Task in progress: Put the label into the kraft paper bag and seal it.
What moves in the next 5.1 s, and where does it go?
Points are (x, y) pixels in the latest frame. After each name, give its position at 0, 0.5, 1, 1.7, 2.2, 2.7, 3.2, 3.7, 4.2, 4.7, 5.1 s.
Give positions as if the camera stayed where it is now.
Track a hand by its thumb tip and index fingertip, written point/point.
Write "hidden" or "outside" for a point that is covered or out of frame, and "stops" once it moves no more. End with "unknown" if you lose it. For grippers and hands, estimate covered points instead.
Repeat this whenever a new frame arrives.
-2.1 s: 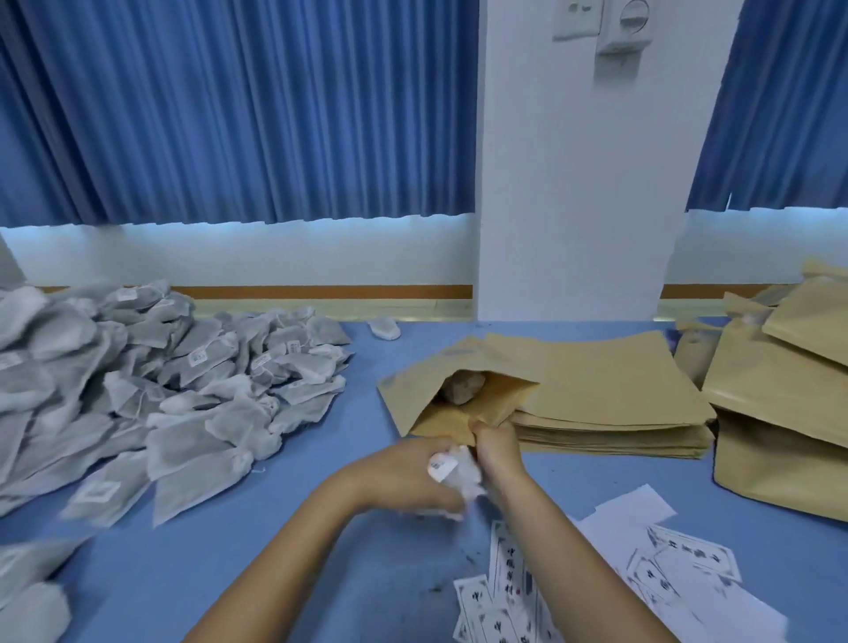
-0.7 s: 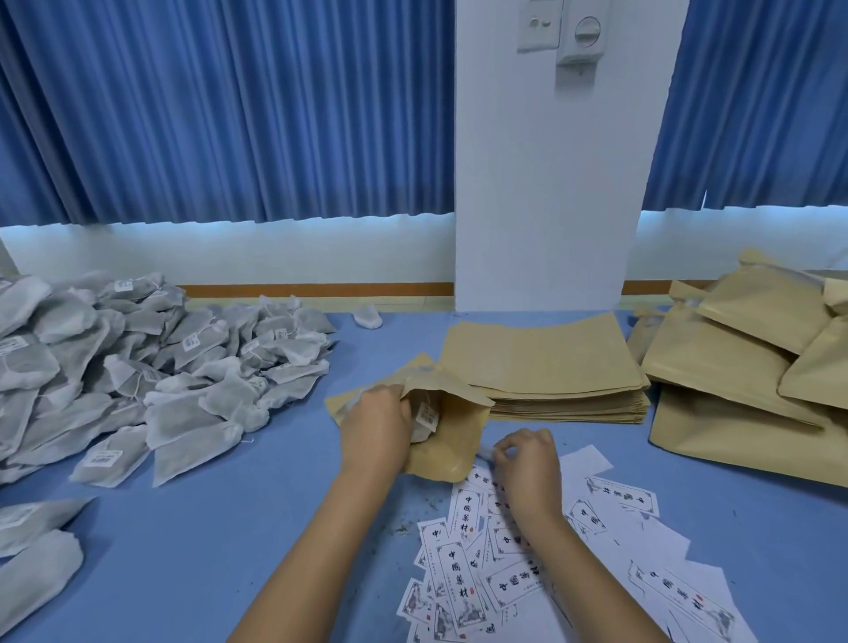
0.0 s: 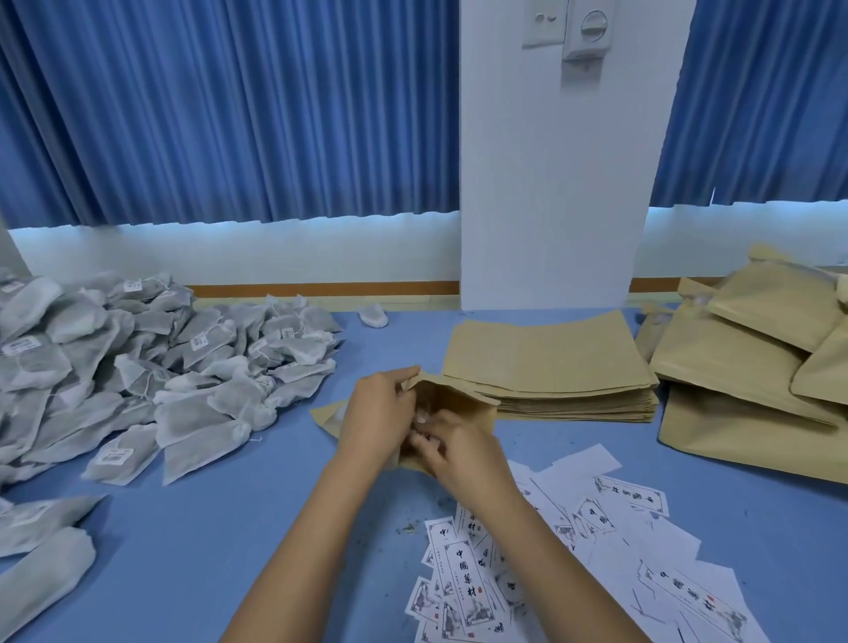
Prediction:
kraft paper bag: (431, 404) (396, 436) (408, 431) (400, 432) (398, 432) (400, 429) (413, 425) (412, 427) (404, 424) (395, 430) (399, 377)
left hand: (404, 388)/(417, 361) (456, 489)/(456, 460) (418, 473)/(409, 460) (391, 477)/(384, 471) (388, 472)/(374, 460) (388, 471)/(375, 462) (385, 476)/(392, 486) (381, 472)/(391, 492) (372, 471)/(381, 495) (371, 474)/(373, 477) (368, 436)/(367, 414)
right hand: (417, 430)/(418, 434) (467, 442)/(455, 449) (471, 457)/(468, 457) (469, 452)/(472, 463) (443, 463)/(451, 463) (417, 465)/(426, 453) (385, 478)/(392, 471) (408, 470)/(415, 465) (446, 442)/(455, 444) (482, 454)/(480, 455) (502, 415)/(480, 405)

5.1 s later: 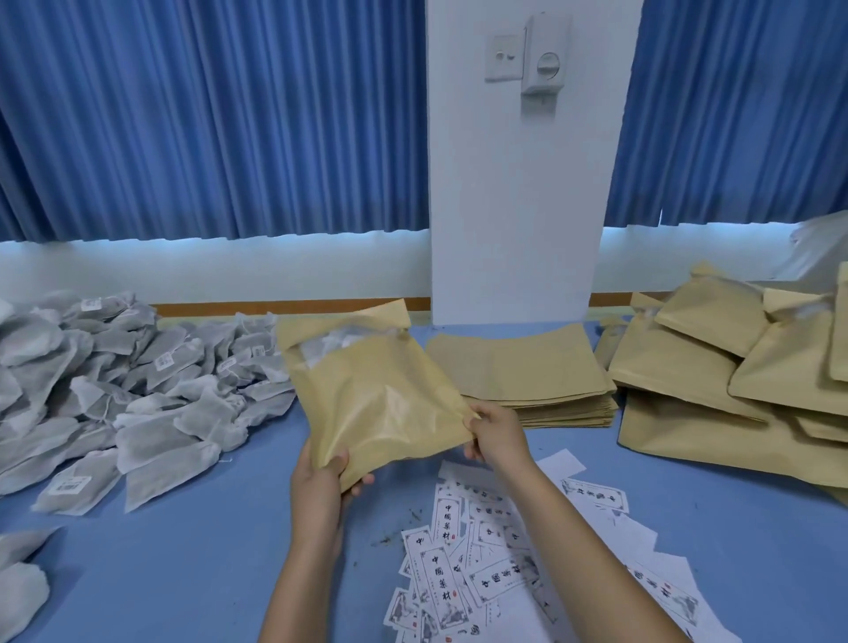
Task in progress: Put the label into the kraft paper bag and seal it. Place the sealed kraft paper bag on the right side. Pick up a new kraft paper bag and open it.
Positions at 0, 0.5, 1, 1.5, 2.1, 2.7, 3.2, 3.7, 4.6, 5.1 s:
kraft paper bag: (374, 391) (603, 342) (747, 313) (747, 313) (747, 313) (747, 313) (747, 313) (747, 313) hidden hidden
kraft paper bag: (523, 366) (523, 366) (523, 366) (518, 377) (441, 394) (407, 407) (389, 382) (370, 382) (358, 369) (380, 365)
handful of white sachets: (172, 445) (172, 445) (172, 445) (172, 445) (172, 445) (172, 445) (172, 445) (172, 445) (241, 460) (304, 436)
left hand: (344, 449)/(343, 427) (583, 372)/(583, 355) (622, 371)/(622, 358) (521, 412)/(519, 409) (454, 457)/(444, 457) (440, 447)/(432, 454) (405, 440)/(404, 430) (303, 386)/(328, 355) (300, 472)/(275, 442) (330, 454)/(336, 412)
right hand: (474, 424)/(453, 415) (721, 400)/(719, 380) (724, 391)/(711, 389) (586, 399)/(574, 412) (456, 436)/(441, 435) (446, 451)/(433, 447) (426, 438)/(417, 447) (418, 436)/(404, 426) (375, 399)/(363, 391) (386, 398)/(382, 408)

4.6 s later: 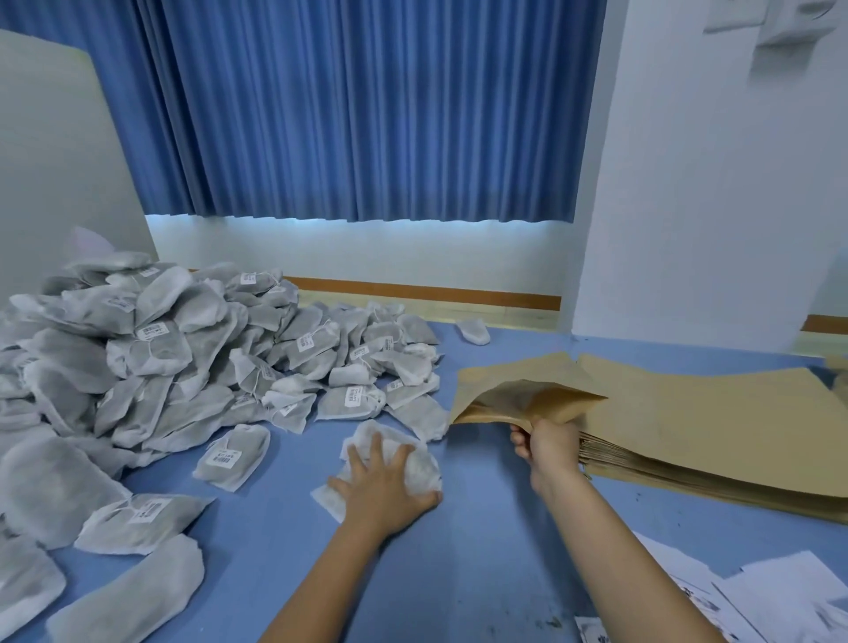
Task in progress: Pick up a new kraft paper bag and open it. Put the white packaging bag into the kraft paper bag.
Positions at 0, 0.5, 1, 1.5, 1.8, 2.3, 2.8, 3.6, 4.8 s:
kraft paper bag: (523, 391) (551, 390) (572, 392) (459, 419) (555, 400) (526, 379) (528, 390) (538, 402) (570, 441)
handful of white sachets: (382, 471) (496, 492) (555, 448) (539, 413) (532, 395) (522, 372) (522, 375) (540, 392) hidden
white sachet with tag: hidden hidden hidden hidden hidden hidden hidden (445, 430) (462, 470)
left hand: (437, 494)/(409, 449) (504, 505)/(508, 448) (550, 466)/(556, 413) (510, 415)/(497, 396) (515, 373)/(552, 388) (427, 427)/(419, 397) (447, 420)/(411, 394) (442, 406)/(411, 396) (576, 465)/(570, 422)
right hand: (533, 427)/(521, 416) (547, 429)/(546, 443) (558, 444)/(544, 441) (500, 478)/(475, 456) (550, 436)/(540, 427) (544, 418)/(528, 401) (541, 426)/(527, 412) (552, 438)/(538, 429) (607, 500)/(589, 488)

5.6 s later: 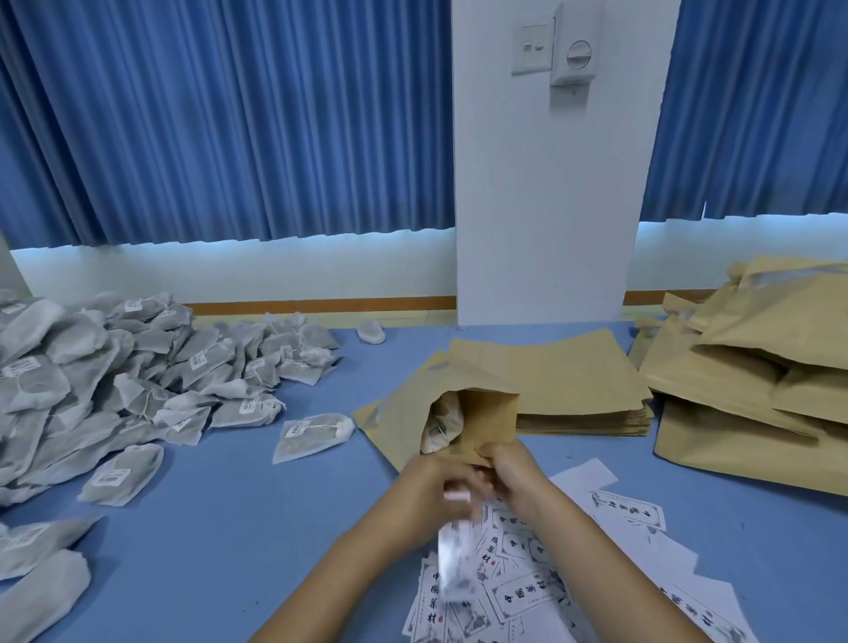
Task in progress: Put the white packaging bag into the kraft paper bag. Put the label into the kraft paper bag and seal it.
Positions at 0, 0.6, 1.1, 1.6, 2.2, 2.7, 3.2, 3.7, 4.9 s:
kraft paper bag: (437, 414) (423, 416) (418, 427) (416, 445) (406, 443) (408, 447) (414, 447) stops
left hand: (476, 509)/(490, 497) (436, 422)/(442, 397) (444, 508)/(455, 468) (423, 469)/(430, 477) (417, 477)/(413, 489) (421, 480)/(418, 486) (403, 486)/(398, 488) (394, 492)/(395, 497) (394, 496)/(393, 500)
right hand: (479, 458)/(471, 459) (465, 472)/(455, 465) (460, 436)/(434, 448) (448, 457)/(451, 449) (461, 458)/(462, 471) (440, 479)/(450, 480) (424, 482)/(430, 485) (407, 487)/(422, 497) (454, 463)/(467, 456)

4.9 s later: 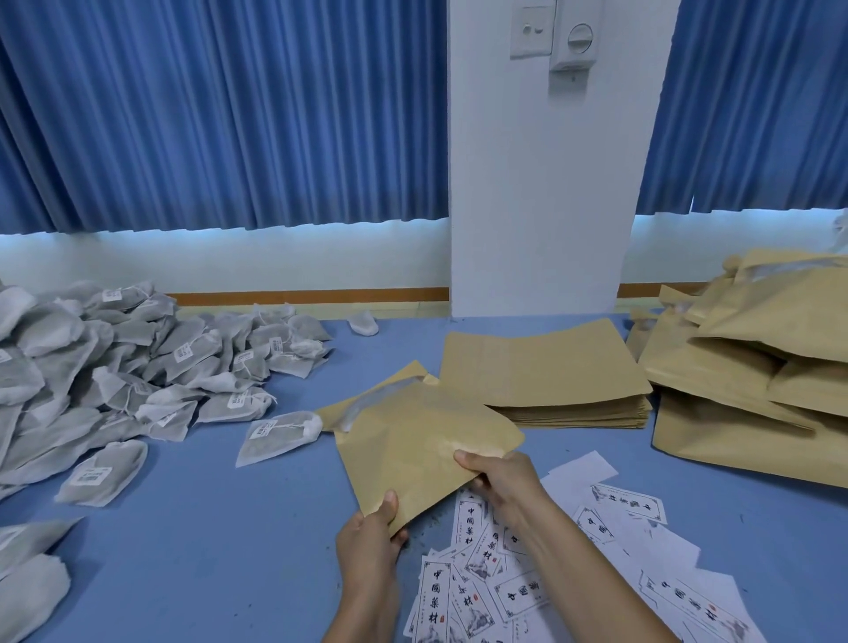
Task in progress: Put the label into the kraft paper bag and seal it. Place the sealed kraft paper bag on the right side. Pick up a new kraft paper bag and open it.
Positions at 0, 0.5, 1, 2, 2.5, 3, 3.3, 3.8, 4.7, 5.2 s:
kraft paper bag: (417, 440) (418, 436) (417, 437) (584, 316) stops
kraft paper bag: (543, 365) (543, 365) (543, 365) (523, 377) (494, 372) (435, 407) (426, 416) (412, 413) (416, 414) (395, 374)
left hand: (393, 493)/(392, 497) (406, 488)/(408, 494) (413, 485)/(406, 475) (543, 410)/(544, 389) (452, 404)/(473, 402) (472, 479)/(470, 452) (446, 485)/(455, 463) (439, 464)/(436, 469) (417, 470)/(417, 460) (315, 400)/(299, 363)
right hand: (454, 458)/(466, 450) (437, 467)/(444, 458) (449, 456)/(450, 449) (653, 329)/(643, 334) (592, 371)/(576, 394) (467, 450)/(452, 450) (435, 457)/(424, 449) (449, 471)/(437, 454) (441, 453)/(437, 455) (436, 411)/(415, 397)

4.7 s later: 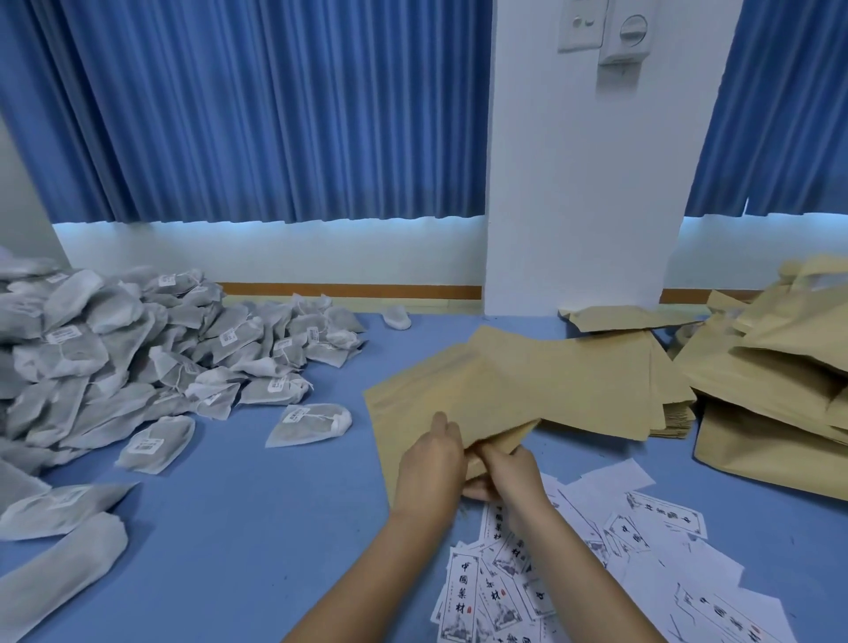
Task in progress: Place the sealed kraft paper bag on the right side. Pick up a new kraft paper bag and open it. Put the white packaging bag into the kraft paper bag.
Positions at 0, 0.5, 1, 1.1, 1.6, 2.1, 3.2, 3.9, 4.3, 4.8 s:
white sachet with tag: (309, 424) (309, 424) (315, 398) (312, 371) (339, 398) (420, 356) hidden hidden hidden hidden
kraft paper bag: (448, 408) (428, 367) (426, 346) (424, 350) (428, 353) (460, 354) (374, 338) (439, 323) (441, 327) (443, 349)
handful of white sachets: (274, 390) (274, 390) (301, 392) (305, 374) (341, 406) (423, 366) hidden (431, 321) (433, 329) (440, 353)
handful of white sachets: (333, 349) (333, 349) (333, 349) (333, 349) (333, 349) (333, 349) (333, 349) (343, 338) (339, 361) (378, 439)
left hand: (448, 463)/(449, 453) (351, 388)/(337, 351) (318, 401)/(303, 392) (316, 380)/(299, 361) (339, 404)/(349, 387) (420, 361)/(418, 359) (391, 351)/(389, 356) (349, 353)/(346, 329) (366, 364)/(357, 356) (400, 446)/(375, 429)
right hand: (472, 447)/(469, 449) (468, 406)/(448, 391) (441, 383)/(435, 363) (438, 384)/(432, 365) (437, 375)/(424, 371) (423, 380)/(424, 372) (397, 381)/(382, 356) (449, 351)/(443, 341) (454, 353)/(448, 343) (461, 390)/(447, 377)

